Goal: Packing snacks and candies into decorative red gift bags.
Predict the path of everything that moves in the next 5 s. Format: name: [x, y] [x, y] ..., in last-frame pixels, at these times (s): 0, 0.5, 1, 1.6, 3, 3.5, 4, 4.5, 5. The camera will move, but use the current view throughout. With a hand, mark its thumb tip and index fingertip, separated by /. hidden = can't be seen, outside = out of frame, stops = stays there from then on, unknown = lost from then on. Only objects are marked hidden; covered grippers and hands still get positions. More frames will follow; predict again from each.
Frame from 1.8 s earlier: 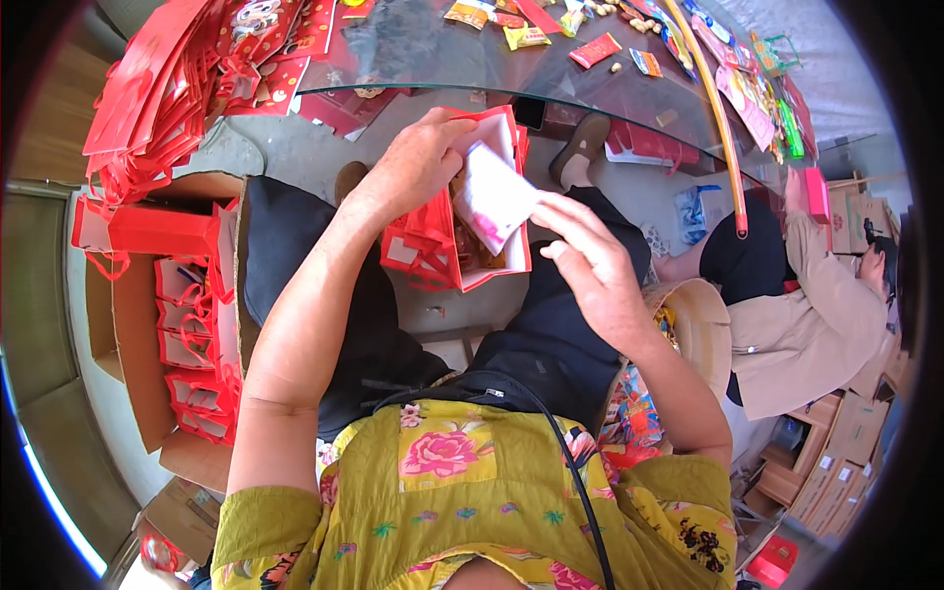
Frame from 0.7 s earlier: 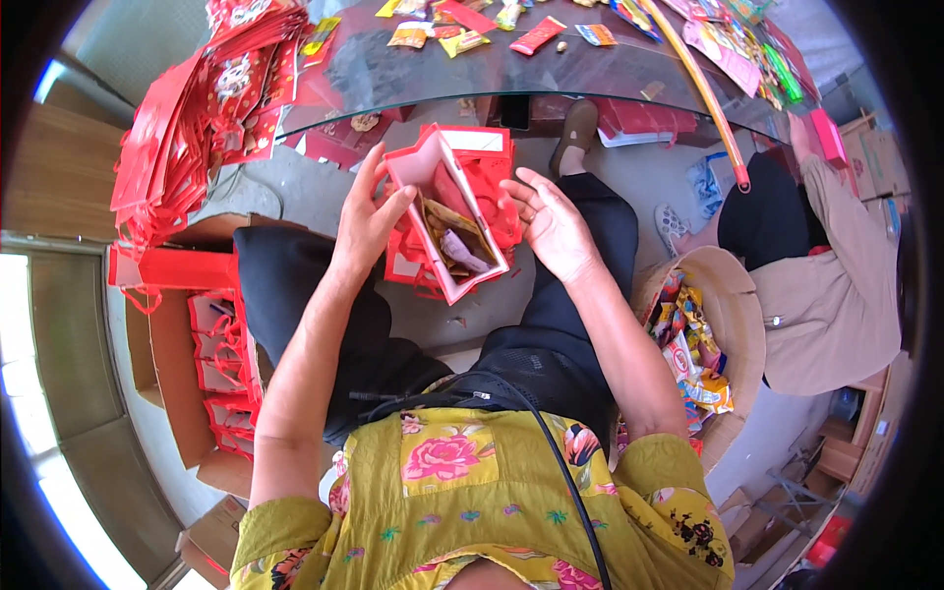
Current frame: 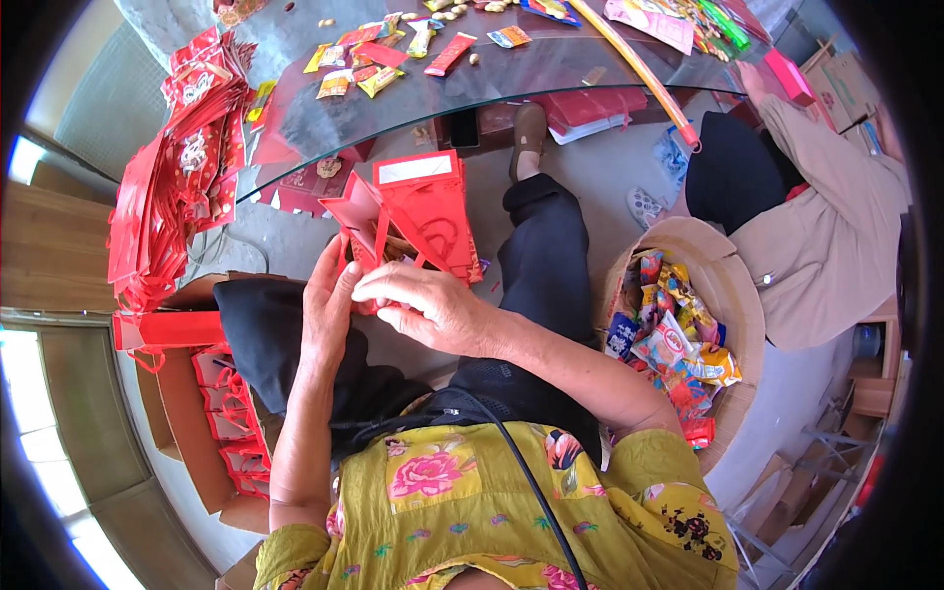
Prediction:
open red gift bag: [381, 243] [397, 236] [398, 233] [397, 248] [159, 374] [160, 379] [169, 370] stops
left hand: [356, 262]/[345, 234] [352, 272]/[342, 239] [348, 259]/[352, 227] [273, 248]/[288, 192] [108, 373]/[105, 362] [150, 402]/[141, 402] [235, 370]/[220, 370] [215, 367]/[214, 368] [216, 389]/[212, 381]
right hand: [385, 313]/[365, 298] [386, 331]/[365, 323] [397, 315]/[378, 306] [493, 198]/[477, 192] [482, 200]/[472, 194] [476, 203]/[467, 198] [470, 212]/[460, 209] [454, 223]/[446, 225] [436, 270]/[431, 265]

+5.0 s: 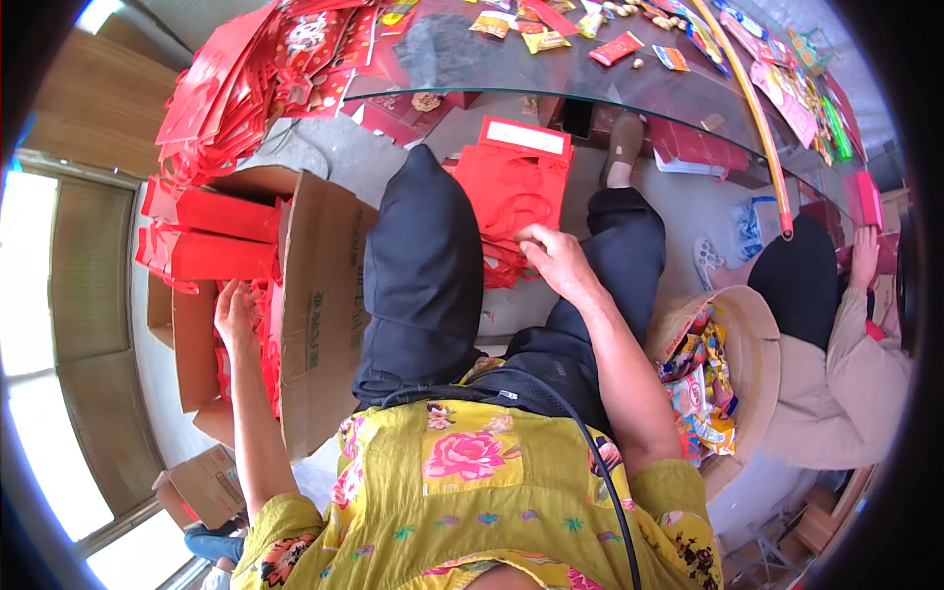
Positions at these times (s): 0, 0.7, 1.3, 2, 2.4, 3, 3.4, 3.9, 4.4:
left hand: [238, 287]/[236, 278] [471, 150]/[485, 140] [474, 167]/[479, 144] [454, 157]/[458, 137] [442, 161]/[452, 143] [427, 130]/[436, 120] [418, 154]/[427, 143] [430, 156]/[437, 143] [450, 161]/[457, 147]
right hand: [527, 246]/[521, 239] [507, 268]/[508, 260] [497, 266]/[500, 259] [480, 276]/[484, 268] [478, 275]/[476, 269] [718, 285]/[712, 270] [644, 345]/[671, 327] [626, 335]/[661, 305] [640, 332]/[656, 309]

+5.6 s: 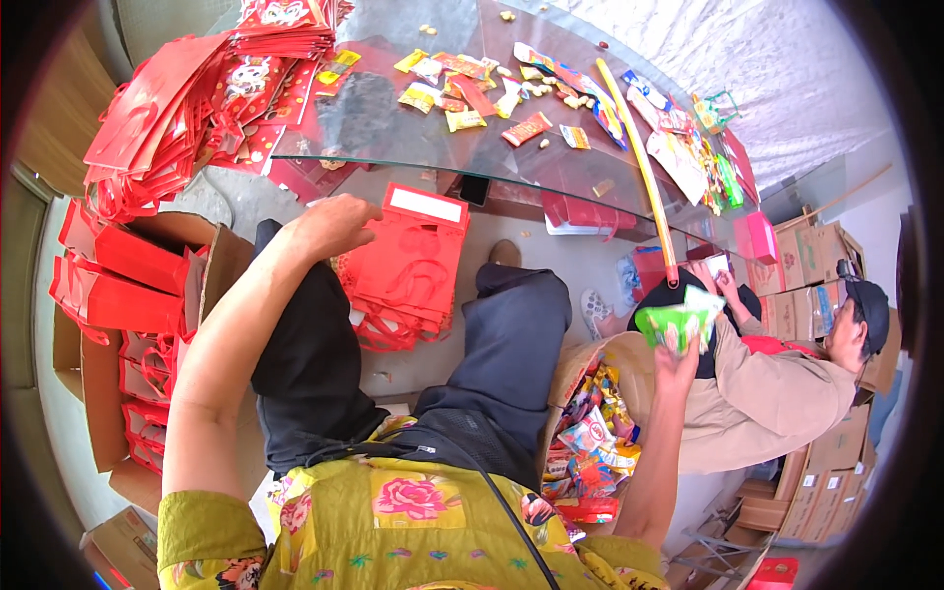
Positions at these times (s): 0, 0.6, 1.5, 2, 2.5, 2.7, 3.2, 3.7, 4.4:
small light green snack packet: [679, 322] [461, 73] [473, 99] stops
bunch of green and white snack pouches: hidden hidden hidden hidden hidden hidden hidden [523, 463] [579, 414]
left hand: [367, 234]/[374, 218] [365, 227]/[371, 212] [357, 228]/[366, 213] [355, 229]/[365, 214] [346, 226]/[355, 213] [347, 226]/[355, 213] [344, 225]/[352, 212] [347, 224]/[353, 211] [350, 227]/[360, 215]
right hand: [694, 330]/[687, 321] [544, 141]/[534, 135] [575, 434]/[589, 409] [529, 433]/[543, 402] [508, 467]/[519, 433] [510, 467]/[520, 437] [519, 460]/[526, 450] [501, 465]/[510, 445] [597, 420]/[608, 407]

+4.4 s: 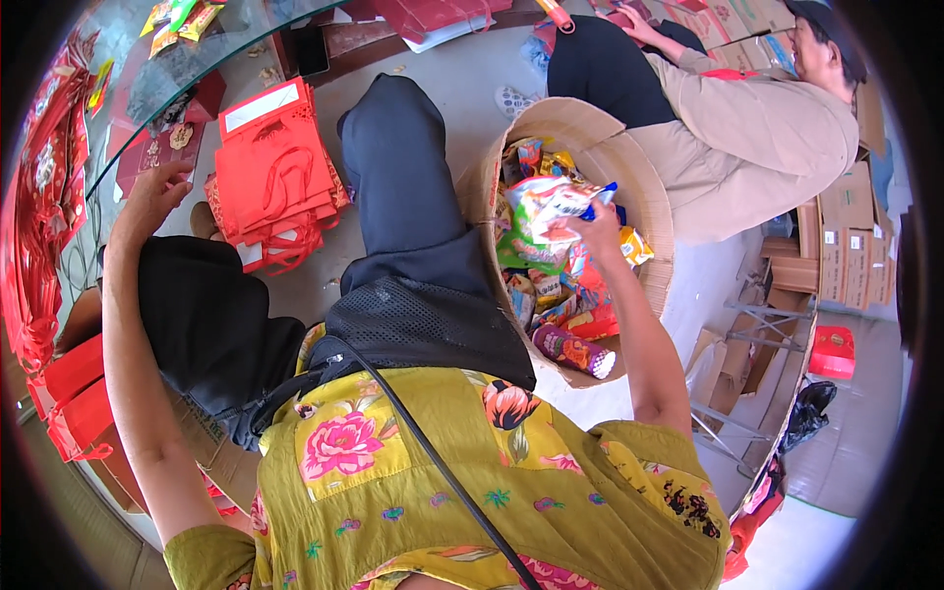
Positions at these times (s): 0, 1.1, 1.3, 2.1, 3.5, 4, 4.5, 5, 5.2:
bunch of green and white snack pouches: [546, 218] outside [158, 29] [161, 56] stops
bunch of pink, white and blue snack packets: hidden hidden hidden hidden [554, 200] [571, 204] [598, 165] [578, 40] outside
left hand: [184, 186]/[189, 168] [151, 120]/[120, 94] [152, 114]/[101, 98] [176, 114]/[155, 75] [150, 140]/[157, 116] [156, 139]/[163, 117] [163, 142]/[170, 118] [174, 146]/[177, 122] [177, 146]/[179, 120]
right hand: [564, 218]/[571, 198] outside [144, 9]/outside [414, 18]/outside [543, 215]/[562, 197] [575, 212]/[582, 197] [618, 176]/[621, 163] [618, 66]/[603, 51] outside

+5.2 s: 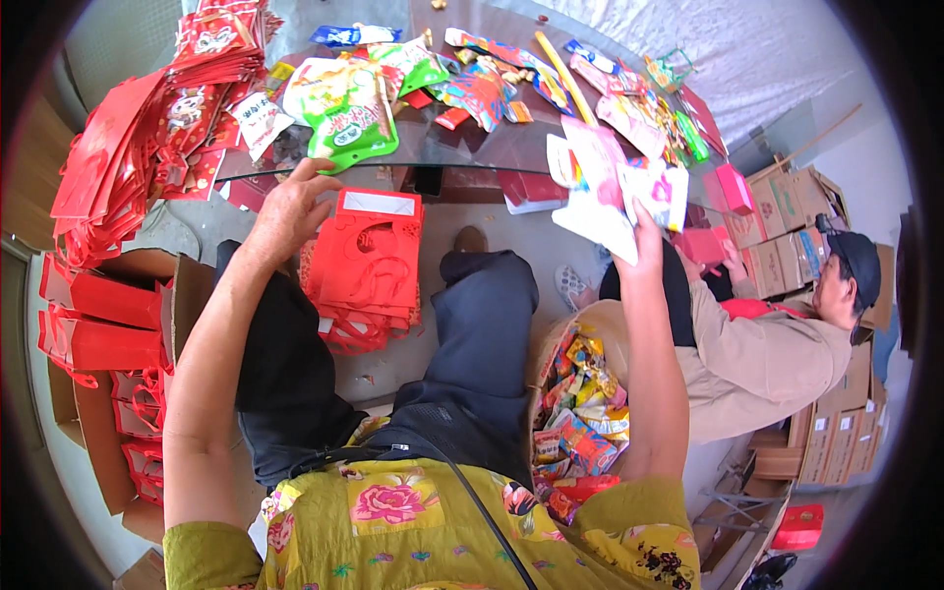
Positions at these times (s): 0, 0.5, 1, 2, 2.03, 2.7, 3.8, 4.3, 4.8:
bunch of pink, white and blue snack packets: [612, 189] [479, 105] [440, 119] [436, 146] stops
purple snack canister: [558, 503] [558, 503] [558, 503] [558, 503] [558, 503] [558, 503] [584, 442] [566, 129] [520, 128]
left hand: [323, 205]/[336, 186] [343, 201]/[354, 183] [403, 219]/[423, 192] [384, 218]/[409, 196] [384, 219]/[408, 197] [384, 224]/[399, 209] [390, 235]/[401, 221] [389, 238]/[396, 227] [398, 244]/[407, 225]
right hand: [634, 195]/[622, 182] [531, 94]/[526, 90] [477, 119]/[481, 123] [626, 407]/[638, 398] [623, 415]/[636, 407] [571, 476]/[583, 474] [589, 448]/[582, 444] [630, 218]/[609, 211] [593, 468]/[604, 457]

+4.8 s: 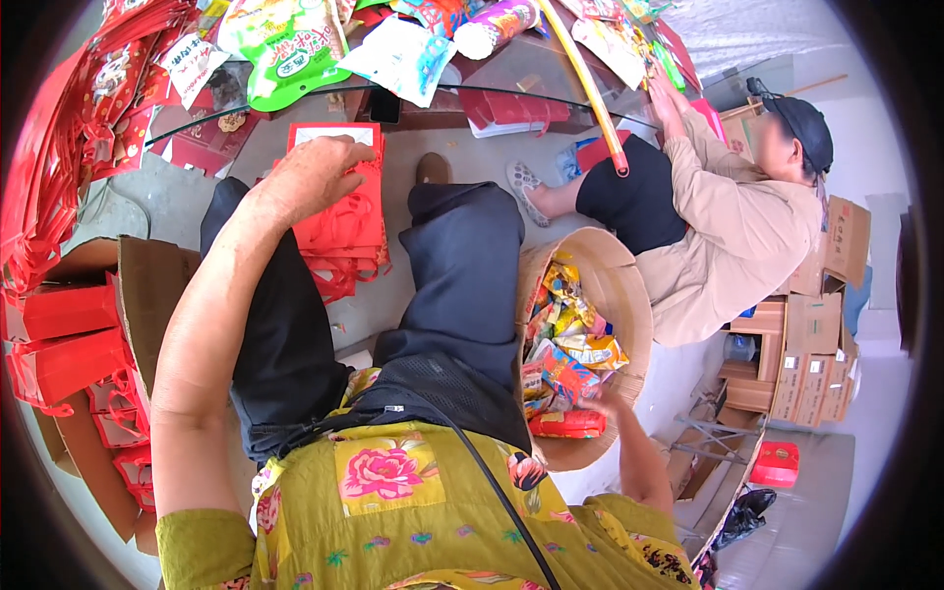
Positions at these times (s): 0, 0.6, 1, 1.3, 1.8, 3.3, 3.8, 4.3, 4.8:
red snack tube pack: [568, 425] [583, 394] [645, 173] [495, 8] hidden [473, 20] stops
yellow and white snack bag: [593, 353] [593, 353] [593, 353] [593, 353] [593, 353] [622, 59] outside hidden hidden
left hand: [358, 179]/[367, 157] [347, 182]/[355, 165] [355, 183]/[360, 166] [356, 183]/[360, 165] [348, 181]/[353, 163] [348, 188]/[353, 166] [354, 187]/[360, 165] [342, 186]/[347, 166] [328, 178]/[341, 160]
right hand: [577, 399]/[585, 387] [596, 405]/[597, 382] [677, 200]/[648, 191] [620, 98]/[586, 87] [616, 307]/[617, 303] [717, 152]/[704, 138] [570, 245]/[567, 236] [550, 348]/[557, 340] [506, 363]/[513, 356]

